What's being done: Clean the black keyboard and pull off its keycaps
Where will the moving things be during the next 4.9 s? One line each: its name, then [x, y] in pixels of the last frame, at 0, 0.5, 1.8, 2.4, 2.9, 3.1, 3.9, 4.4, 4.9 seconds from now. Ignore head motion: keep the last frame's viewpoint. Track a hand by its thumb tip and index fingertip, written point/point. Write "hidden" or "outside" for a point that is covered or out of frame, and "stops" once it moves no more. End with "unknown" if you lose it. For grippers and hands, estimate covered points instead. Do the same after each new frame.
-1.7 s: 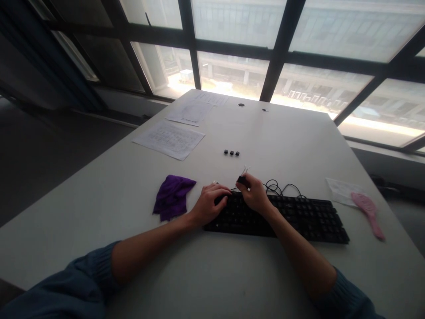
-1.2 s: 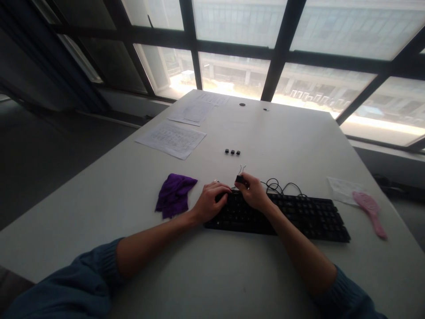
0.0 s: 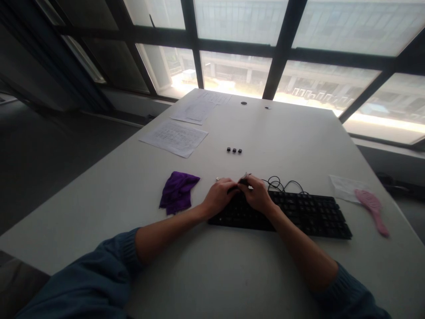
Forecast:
black wire keycap puller: [243, 182] [249, 178] [245, 175] [247, 174] [249, 176] [249, 177] [262, 169] stops
black keycap: hidden [240, 186] [237, 183] [240, 185] [241, 185] [241, 185] [239, 178] [250, 147] [247, 151]
left hand: [238, 189]/[241, 189] [241, 191]/[239, 186] [236, 187]/[241, 185] [240, 190]/[241, 188] [240, 192]/[240, 188] [239, 193]/[239, 191] [238, 181]/[238, 180] [248, 150]/[250, 140] [246, 154]/[249, 144]
right hand: [241, 183]/[241, 186] [243, 180]/[244, 183] [240, 179]/[245, 183] [241, 179]/[244, 182] [242, 181]/[244, 184] [241, 182]/[241, 185] [254, 170]/[248, 176] stops

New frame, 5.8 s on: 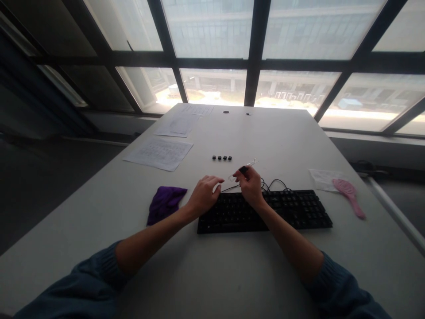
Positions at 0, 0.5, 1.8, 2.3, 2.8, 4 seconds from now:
black wire keycap puller: [243, 170] [235, 179] [232, 187] [234, 186] [238, 180] [241, 177]
left hand: [220, 185]/[225, 182] [224, 198]/[228, 194] [230, 195]/[233, 196] [231, 193]/[231, 196] [231, 195]/[232, 186] [228, 193]/[232, 187]
right hand: [237, 172]/[239, 175] [231, 183]/[232, 187] [229, 189]/[231, 194] [231, 188]/[233, 193] [234, 182]/[236, 187] [236, 180]/[237, 184]

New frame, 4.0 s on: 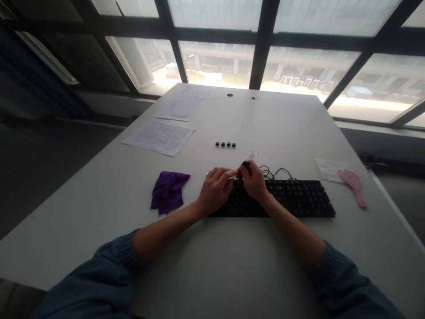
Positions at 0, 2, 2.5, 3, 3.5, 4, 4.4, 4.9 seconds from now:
black wire keycap puller: [246, 164] [260, 191] [257, 189] [258, 184] [266, 156] [249, 165] stops
left hand: [232, 180]/[237, 173] [261, 317]/[284, 307] unknown
right hand: [241, 166]/[242, 171] [254, 194]/[253, 194] [251, 193]/[251, 194] [253, 186]/[252, 189] [259, 156]/[258, 162] [243, 168]/[244, 172] stops

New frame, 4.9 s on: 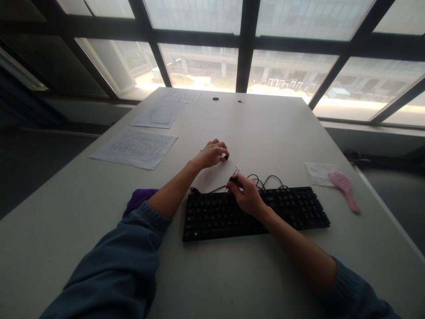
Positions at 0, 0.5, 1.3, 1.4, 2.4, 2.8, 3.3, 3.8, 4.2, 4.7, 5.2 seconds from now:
black wire keycap puller: [234, 180] [233, 180] [237, 177] [239, 175] [231, 180] [230, 184] [227, 190] [233, 186] [235, 185] [239, 183] [238, 180]
left hand: [225, 159]/[228, 158] [226, 157]/[226, 155] [227, 153]/[228, 145] [227, 150]/[228, 143] [222, 193]/[229, 193] [223, 194]/[228, 194] [229, 195]/[231, 196] [230, 196]/[232, 195] [230, 195]/[232, 196] [231, 195]/[234, 189] [230, 193]/[233, 185]
right hand: [229, 184]/[230, 187] [229, 184]/[229, 187] [231, 180]/[232, 184] [233, 179]/[234, 182] [228, 184]/[230, 189] [227, 188]/[230, 193] [227, 192]/[230, 196] [229, 190]/[232, 194] [230, 189]/[232, 194] [234, 185]/[235, 190] [234, 183]/[236, 188]

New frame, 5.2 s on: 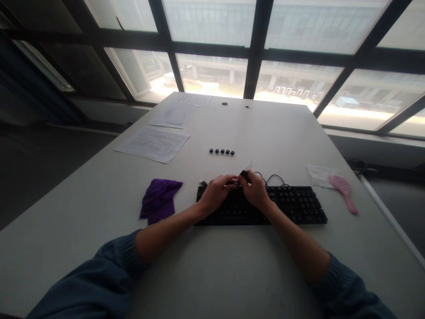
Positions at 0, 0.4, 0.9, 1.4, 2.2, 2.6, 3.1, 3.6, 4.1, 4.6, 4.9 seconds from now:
black wire keycap puller: [244, 175] [244, 174] [245, 173] [246, 172] [246, 172] [246, 172] [249, 170] stops
black keycap: [236, 183] [236, 184] hidden hidden hidden hidden [233, 180] [231, 147] [237, 153] stops
left hand: [235, 186]/[239, 179] [237, 187]/[238, 181] [236, 185]/[239, 185] [237, 188]/[243, 184] [237, 187]/[238, 184] [238, 189]/[242, 187] [234, 182]/[235, 183] [234, 152]/[235, 143] [238, 155]/[242, 147] [236, 156]/[240, 145] [233, 154]/[238, 145]

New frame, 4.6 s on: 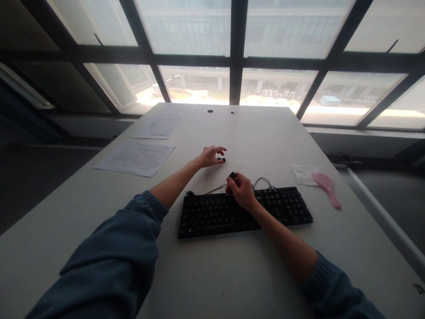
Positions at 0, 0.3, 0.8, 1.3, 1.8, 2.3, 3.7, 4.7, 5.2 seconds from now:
black wire keycap puller: [233, 175] [233, 175] [232, 175] [233, 175] [233, 176] [239, 175] [226, 191] [228, 196] [230, 197]
black keyboard: [245, 211] [245, 211] [245, 211] [245, 211] [245, 211] [246, 215] [245, 224] stops
left hand: [223, 162]/[226, 152] [219, 161]/[224, 152] [223, 162]/[227, 152] [224, 162]/[226, 152] [213, 163]/[216, 163] [217, 203]/[219, 195] [216, 211]/[219, 203] [224, 204]/[228, 206] [226, 203]/[228, 206]
right hand: [227, 178]/[230, 184] [227, 178]/[230, 184] [227, 179]/[230, 184] [227, 178]/[230, 184] [227, 179]/[230, 184] [233, 176]/[234, 183] [223, 196]/[225, 202] [225, 199]/[228, 206] [227, 199]/[227, 205]

